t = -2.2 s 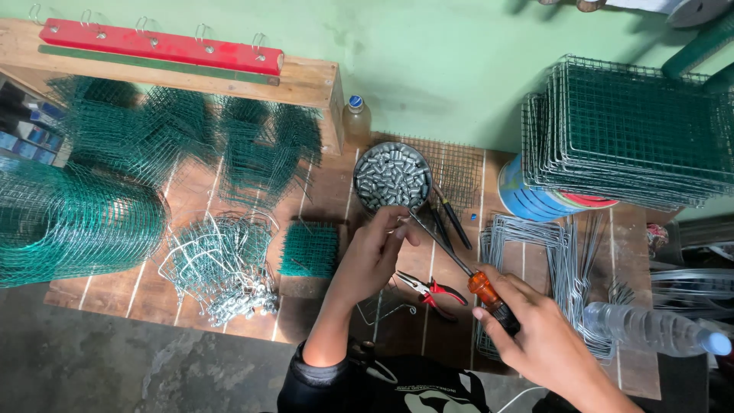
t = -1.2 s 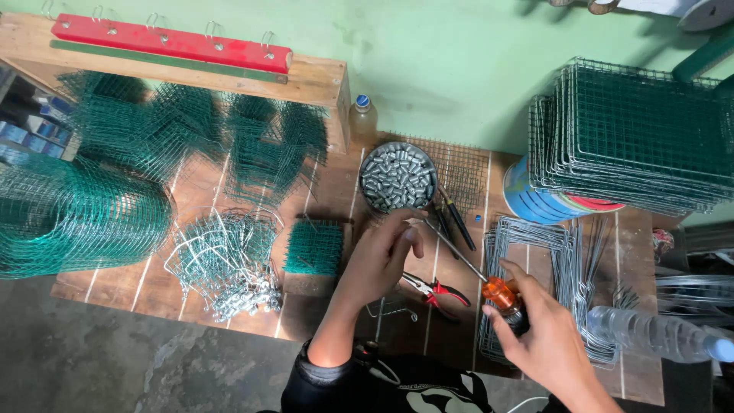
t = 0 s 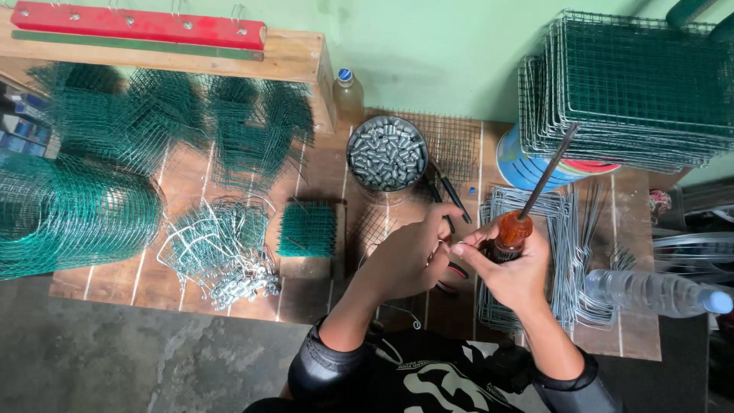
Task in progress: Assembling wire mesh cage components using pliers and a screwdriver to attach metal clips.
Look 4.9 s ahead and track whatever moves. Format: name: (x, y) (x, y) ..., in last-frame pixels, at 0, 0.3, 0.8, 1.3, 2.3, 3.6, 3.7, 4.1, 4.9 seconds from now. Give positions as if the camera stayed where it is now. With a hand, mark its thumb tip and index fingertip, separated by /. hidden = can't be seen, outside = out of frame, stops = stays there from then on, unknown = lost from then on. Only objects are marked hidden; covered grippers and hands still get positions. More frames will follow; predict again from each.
orange-handled screwdriver: (521, 218) (533, 230) (549, 233) (539, 250) (530, 221) (459, 242) (459, 243) (454, 235) (440, 225)
small wire-framed green mesh panel: (395, 305) (403, 301) (416, 302) (412, 300) (416, 278) (403, 258) (403, 256) (409, 255) (374, 249)
left hand: (445, 250)/(453, 212) (451, 252)/(448, 245) (454, 250)/(462, 232) (441, 255)/(453, 236) (439, 245)/(449, 232) (402, 228)/(403, 191) (398, 230)/(392, 179) (406, 231)/(395, 183) (349, 199)/(354, 180)
right hand: (461, 247)/(489, 238) (466, 245)/(496, 237) (473, 242)/(507, 237) (468, 244)/(509, 239) (471, 247)/(499, 241) (460, 266)/(478, 249) (457, 269)/(474, 249) (444, 257)/(451, 241) (426, 178)/(420, 172)

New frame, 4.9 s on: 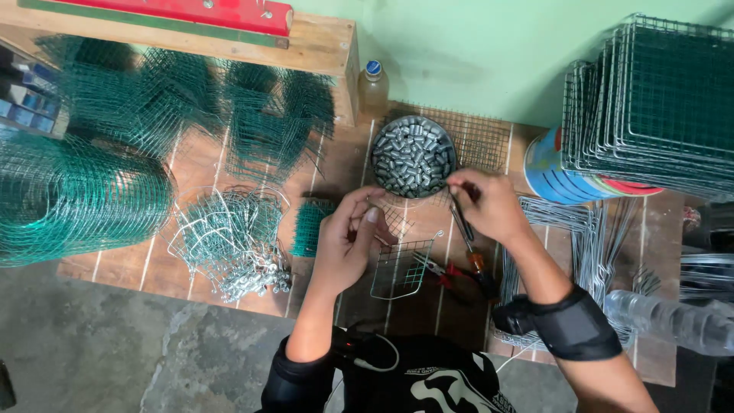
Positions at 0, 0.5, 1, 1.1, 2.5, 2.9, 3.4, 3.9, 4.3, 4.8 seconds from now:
small wire-framed green mesh panel: (399, 270) (400, 262) (404, 263) (403, 264) (430, 271) (432, 269) (428, 266) (455, 273) (472, 258) (396, 237)
small silver coil spring: hidden hidden hidden hidden (483, 197) (482, 197) (473, 195) (450, 206) (431, 214) hidden
left hand: (376, 214)/(383, 192) (378, 208)/(385, 186) (383, 210)/(390, 190) (382, 212)/(388, 191) (430, 216)/(434, 188) (432, 213)/(435, 184) (431, 213)/(434, 182) (439, 224)/(433, 178) (424, 212)/(444, 204) (455, 241)/(457, 258)
right hand: (456, 189)/(451, 181) (427, 183)/(424, 161) (429, 190)/(431, 180) (428, 195)/(432, 180) (473, 211)/(488, 191) (474, 211)/(487, 190) (470, 207)/(479, 187) (454, 216)/(458, 194) (467, 202)/(466, 193) (468, 233)/(461, 235)

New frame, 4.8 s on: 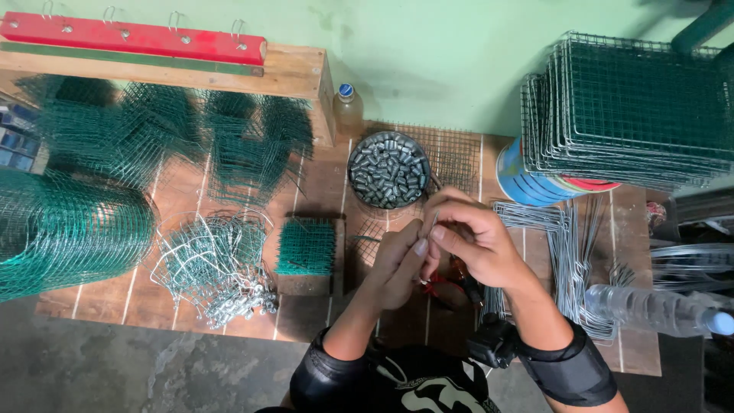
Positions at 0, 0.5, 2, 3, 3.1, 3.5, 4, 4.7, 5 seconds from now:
orange-handled screwdriver: (461, 270) (461, 270) (527, 296) (538, 313) (538, 318) (532, 326) (540, 347) (626, 360) (662, 364)
small wire-framed green mesh panel: (369, 240) hidden (342, 245) (313, 254) (313, 254) (301, 249) (312, 262) (396, 295) (435, 318)
left hand: (424, 240)/(428, 257) (443, 261)/(447, 254) (435, 286)/(446, 268) (426, 308)/(432, 287) (424, 313)/(429, 294) (423, 324)/(437, 312) (427, 338)/(439, 327) (505, 351)/(496, 343) (564, 365)/(546, 365)
right hand: (434, 231)/(427, 234) (464, 224)/(454, 206) (534, 323)/(518, 284) (546, 338)/(539, 300) (547, 343)/(534, 303) (543, 348)/(532, 310) (550, 367)/(537, 327) (618, 377)/(610, 327) (652, 385)/(637, 321)

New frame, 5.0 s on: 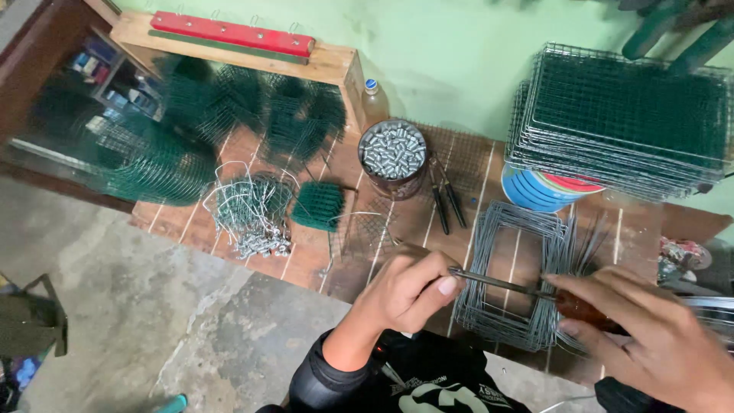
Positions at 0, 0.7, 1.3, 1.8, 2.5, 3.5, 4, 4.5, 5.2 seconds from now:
orange-handled screwdriver: (559, 301) (552, 307) (516, 303) (506, 269) (496, 270) (492, 259) (498, 284) (488, 267) (488, 270)
small wire-framed green mesh panel: (351, 242) (348, 230) (311, 206) (313, 203) (315, 204) (320, 198) (319, 194) (312, 197) (317, 191)
left hand: (450, 283)/(444, 288) (448, 271)/(459, 276) (405, 248)/(413, 256) (409, 236)/(415, 244) (404, 216)/(401, 226) (413, 213)/(405, 225) (416, 220)/(403, 230) (413, 216)/(399, 226) (418, 213)/(402, 226)
right hand: (568, 332)/(554, 274) (570, 336)/(557, 299) (535, 321)/(534, 294) (517, 292)/(518, 262) (510, 294)/(508, 263) (505, 273)/(513, 245) (507, 309)/(507, 283) (505, 294)/(503, 255) (498, 300)/(497, 264)

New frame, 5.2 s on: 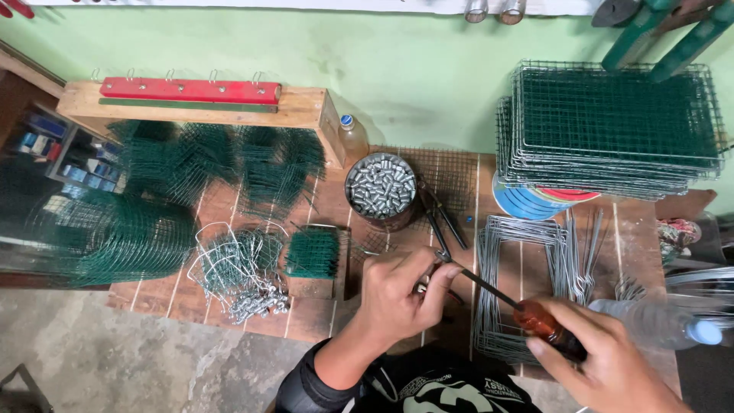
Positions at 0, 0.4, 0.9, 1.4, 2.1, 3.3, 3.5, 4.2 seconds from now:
orange-handled screwdriver: (522, 310) (518, 307) (516, 308) (518, 307) (532, 322) (533, 314) stops
small wire-framed green mesh panel: (343, 239) (344, 239) (334, 241) (343, 239) (379, 253) (334, 285) (334, 293) (334, 297)
small silver coil spring: (421, 288) hidden hidden hidden hidden (436, 300) (435, 299) (430, 300)
left hand: (453, 263)/(435, 275) (455, 256)/(432, 271) (461, 252)/(436, 261) (460, 258)/(444, 260) (454, 291)/(449, 284) (467, 277)/(442, 286) stops
right hand: (534, 343)/(531, 303) (540, 341)/(534, 301) (538, 339)/(527, 307) (533, 338)/(534, 303) (556, 350)/(550, 314) (554, 343)/(559, 305) (545, 326)/(552, 295) (547, 324)/(551, 291)

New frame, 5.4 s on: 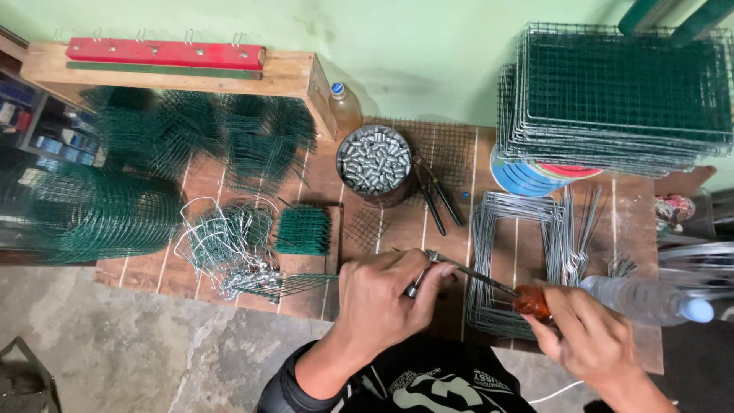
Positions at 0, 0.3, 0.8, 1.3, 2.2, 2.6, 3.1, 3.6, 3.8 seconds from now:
orange-handled screwdriver: (517, 295) (518, 310) (515, 310) (511, 325) (523, 319) (523, 328) (527, 324) (527, 333) (528, 331)
small wire-framed green mesh panel: (298, 285) (298, 276) (301, 283) (310, 278) (319, 291) (316, 279) (314, 288) (317, 281) (319, 280)
small silver coil spring: (412, 290) (406, 293) (410, 296) (413, 305) (425, 312) stops
left hand: (448, 266)/(420, 276) (447, 272)/(419, 280) (449, 274)/(425, 282) (457, 288)/(429, 291) (466, 293)/(428, 307) (464, 300)/(426, 311) (472, 305)/(432, 313) (467, 305)/(426, 311) (463, 299)/(419, 311)
right hand: (532, 312)/(548, 285) (552, 344)/(545, 307) (533, 343)/(539, 298) (532, 365)/(531, 320) (524, 338)/(539, 299) (544, 358)/(538, 320) (542, 325)/(559, 310) (541, 365)/(546, 325) (541, 363)/(554, 321)

